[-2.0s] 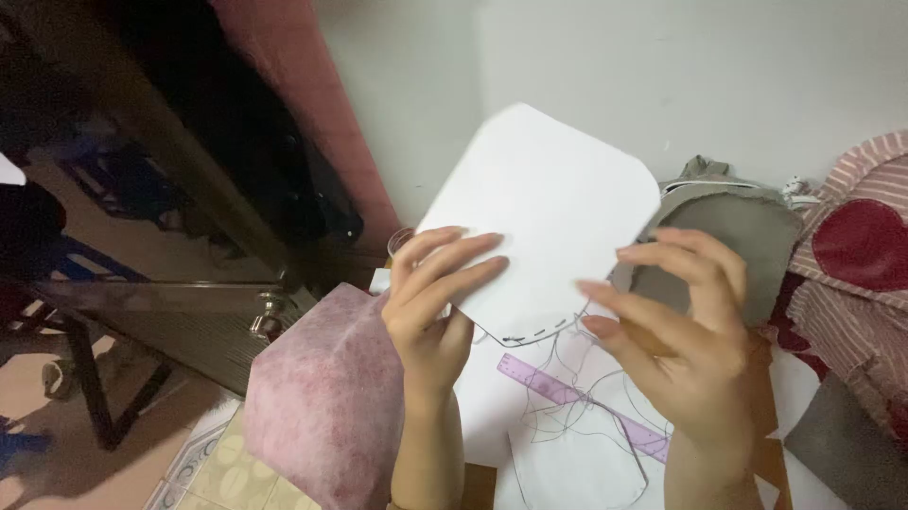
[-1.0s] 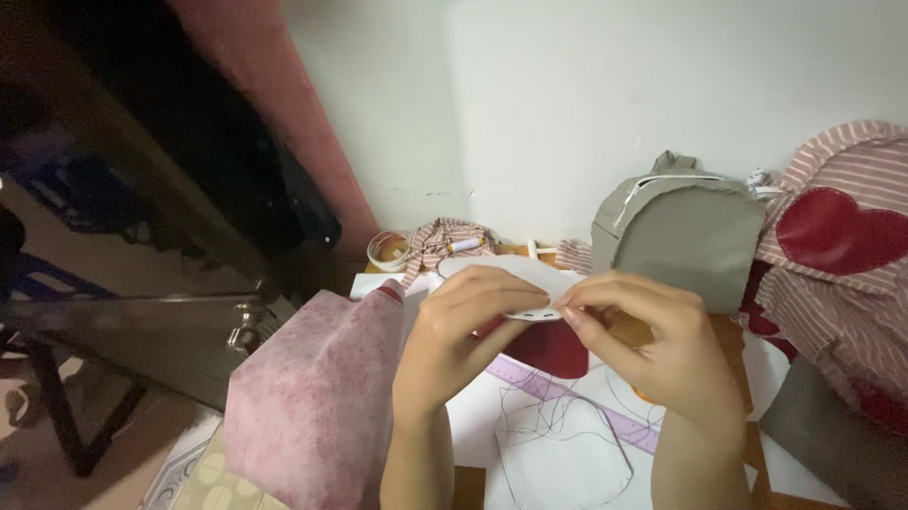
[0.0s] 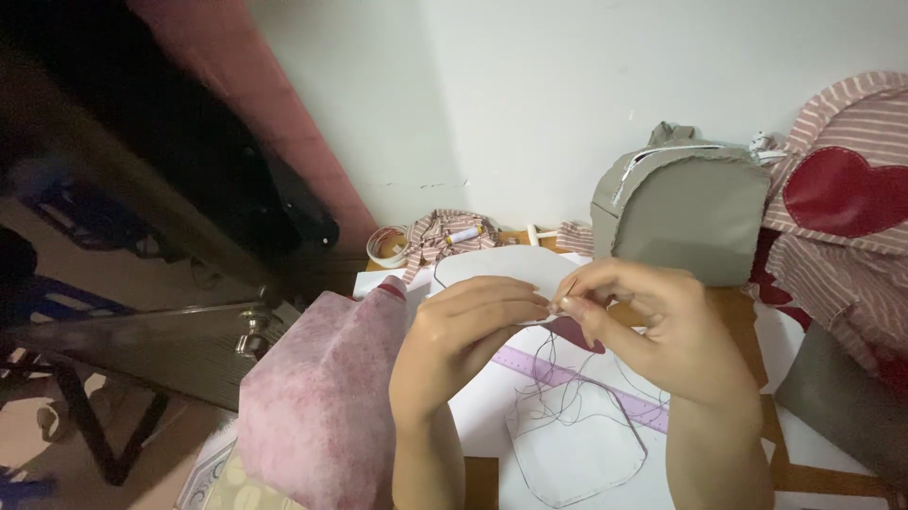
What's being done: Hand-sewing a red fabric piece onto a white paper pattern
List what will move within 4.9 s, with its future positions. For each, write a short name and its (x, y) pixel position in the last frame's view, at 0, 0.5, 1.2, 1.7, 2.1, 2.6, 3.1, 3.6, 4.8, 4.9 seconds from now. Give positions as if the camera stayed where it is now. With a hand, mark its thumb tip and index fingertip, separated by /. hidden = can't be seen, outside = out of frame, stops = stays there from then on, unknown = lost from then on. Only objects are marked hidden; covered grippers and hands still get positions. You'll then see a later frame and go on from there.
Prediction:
white paper pattern with red fabric piece: (522, 290) (514, 305) (501, 345) (528, 345) (495, 276) (493, 258) (489, 258) (482, 248) (493, 236) (495, 230)
sewing needle with black thread: (556, 305) (565, 308) (560, 293) (622, 257) (655, 243) (666, 246) (743, 223) (766, 226) (611, 270) (611, 276)
left hand: (533, 334)/(539, 316) (509, 339)/(523, 323) (499, 350)/(513, 323) (510, 343)/(524, 323) (508, 334)/(522, 318) (505, 331)/(513, 325) (499, 327)/(508, 319) (493, 318)/(501, 304) (495, 305)/(480, 304) (510, 300)/(487, 278)
right hand: (575, 317)/(566, 302) (589, 310)/(581, 287) (566, 315)/(562, 303) (624, 250)/(624, 250) (647, 251)/(644, 241) (661, 259)/(661, 238) (726, 234)/(734, 216) (817, 241)/(815, 200) (605, 277)/(616, 258) (602, 287)/(613, 264)

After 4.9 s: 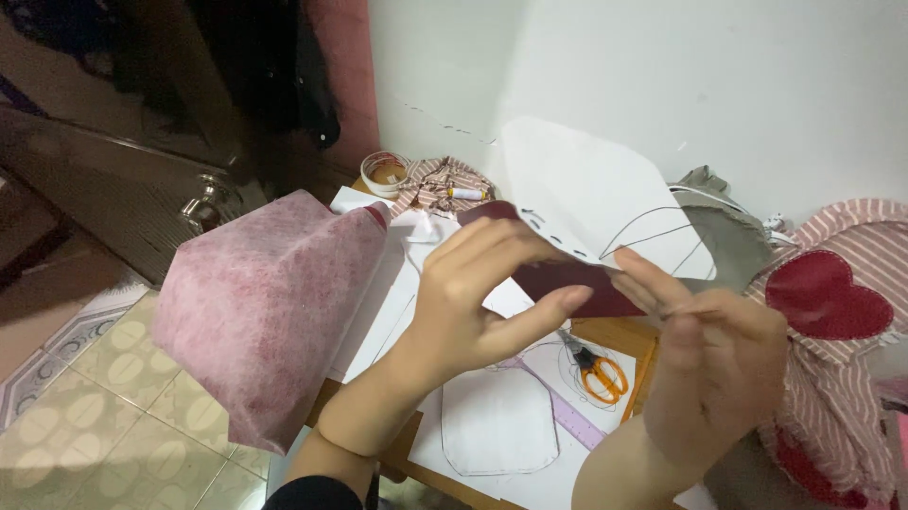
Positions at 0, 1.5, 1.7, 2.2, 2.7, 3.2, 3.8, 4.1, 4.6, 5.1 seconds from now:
white paper pattern with red fabric piece: (589, 215) (825, 226) (888, 262) outside (719, 227) (598, 231) (602, 205) (600, 205) (602, 223) (606, 227)
sewing needle with black thread: (695, 309) outside outside outside (844, 288) (703, 314) (707, 313) (671, 318) (662, 304) (674, 312)
left hand: (579, 291)/(560, 260) (16, 274)/(25, 241) outside/(10, 287) (17, 276)/(78, 281) (536, 289)/(532, 226) (551, 317)/(599, 287) (547, 313)/(600, 286) (547, 311)/(600, 284) (568, 325)/(602, 297) (568, 326)/(603, 305)
right hand: (685, 316)/(697, 298) outside outside outside (835, 288)/(840, 281) (696, 330)/(697, 310) (707, 326)/(712, 347) (661, 335)/(714, 345) (611, 342)/(701, 350) (626, 324)/(701, 347)

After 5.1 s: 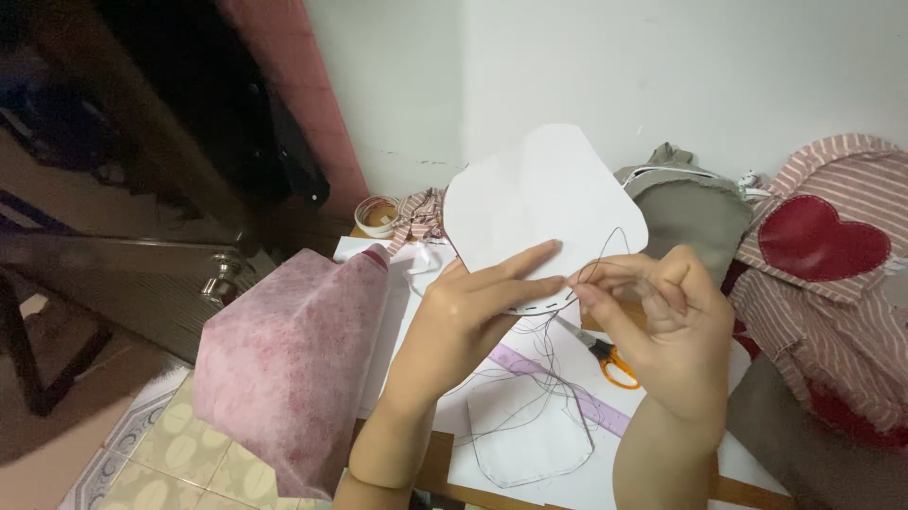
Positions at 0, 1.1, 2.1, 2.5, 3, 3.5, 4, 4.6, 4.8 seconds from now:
white paper pattern with red fabric piece: (543, 217) (529, 209) (498, 200) (512, 206) (525, 207) (521, 205) (515, 203) (510, 200) (504, 197)
sewing needle with black thread: (624, 279) (686, 257) (699, 244) (627, 267) (610, 272) (664, 264) (704, 282) (737, 286) (737, 290)
left hand: (533, 314)/(557, 287) (513, 300)/(537, 272) (487, 293)/(512, 252) (507, 297)/(527, 262) (514, 300)/(532, 276) (511, 292)/(531, 271) (500, 295)/(525, 268) (498, 290)/(520, 264) (493, 289)/(515, 261)
right hand: (587, 300)/(653, 305) (652, 272)/(734, 300) (680, 243)/(718, 271) (579, 298)/(648, 296) (574, 300)/(648, 311) (620, 283)/(700, 301) (678, 288)/(757, 320) (714, 297)/(790, 327) (878, 417)/(794, 333)

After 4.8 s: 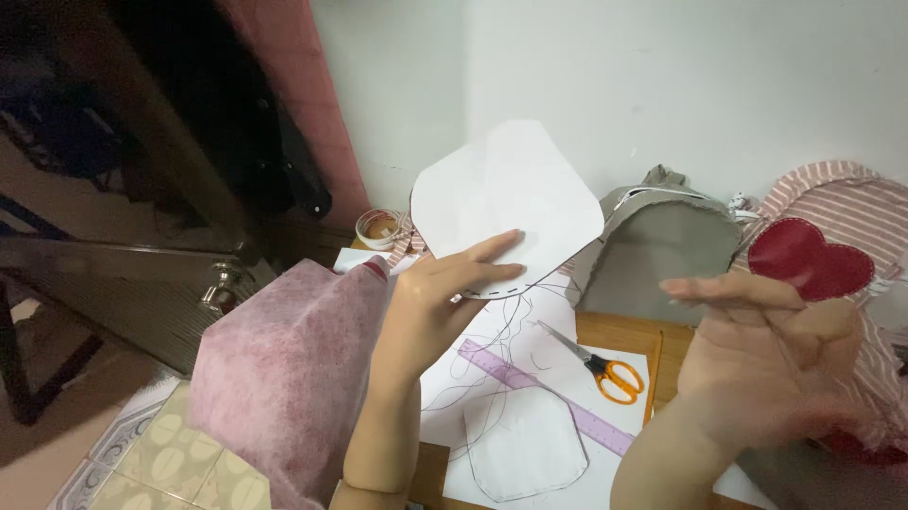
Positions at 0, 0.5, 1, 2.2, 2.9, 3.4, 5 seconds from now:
white paper pattern with red fabric piece: (506, 208) (523, 216) (523, 217) (520, 214) (538, 228) (543, 230) (452, 181)
sewing needle with black thread: (731, 300) (594, 283) (594, 287) (745, 343) (616, 310) (596, 303) hidden
left hand: (494, 298)/(516, 270) (502, 312)/(526, 286) (507, 309)/(529, 288) (499, 305)/(526, 280) (501, 329)/(532, 306) (511, 330)/(539, 311) (446, 256)/(461, 239)
right hand: (866, 422)/(786, 343) (547, 336)/(620, 327) (566, 323)/(641, 338) (712, 339)/(804, 356) (560, 369)/(644, 344) (560, 341)/(631, 360) unknown

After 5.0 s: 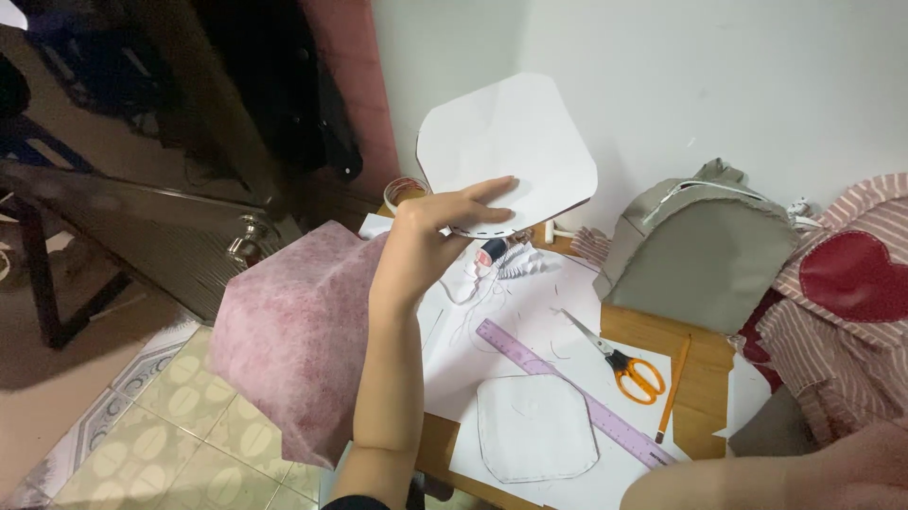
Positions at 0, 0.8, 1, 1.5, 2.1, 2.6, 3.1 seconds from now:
white paper pattern with red fabric piece: (505, 153) (467, 139) (491, 145) (575, 211) (578, 213) (580, 216) (566, 201)
sewing needle with black thread: hidden hidden (817, 411) (624, 296) (626, 298) (627, 297) (682, 309)
left hand: (487, 231)/(507, 214) (460, 206)/(479, 190) (474, 226)/(496, 205) (514, 302)/(548, 296) (516, 308)/(554, 297) (537, 302)/(559, 297) (526, 291)/(552, 280)

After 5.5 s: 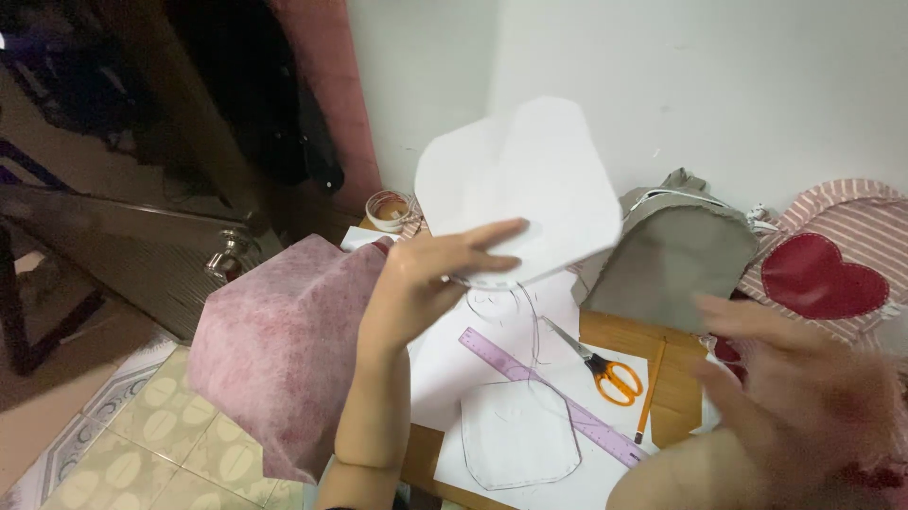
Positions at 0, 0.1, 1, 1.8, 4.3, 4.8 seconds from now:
white paper pattern with red fabric piece: (518, 191) (537, 207) (554, 222) (511, 190) (496, 284) (493, 272)
sewing needle with black thread: (780, 340) (680, 308) (617, 310) (794, 359) hidden hidden
left hand: (486, 278)/(510, 269) (502, 294)/(523, 287) (519, 303)/(540, 301) (489, 276)/(506, 261) (478, 250)/(477, 224) (480, 248)/(470, 232)
right hand: (792, 363)/(811, 359) (621, 357)/(698, 350) (590, 338)/(649, 359) (794, 405)/(795, 370) unknown

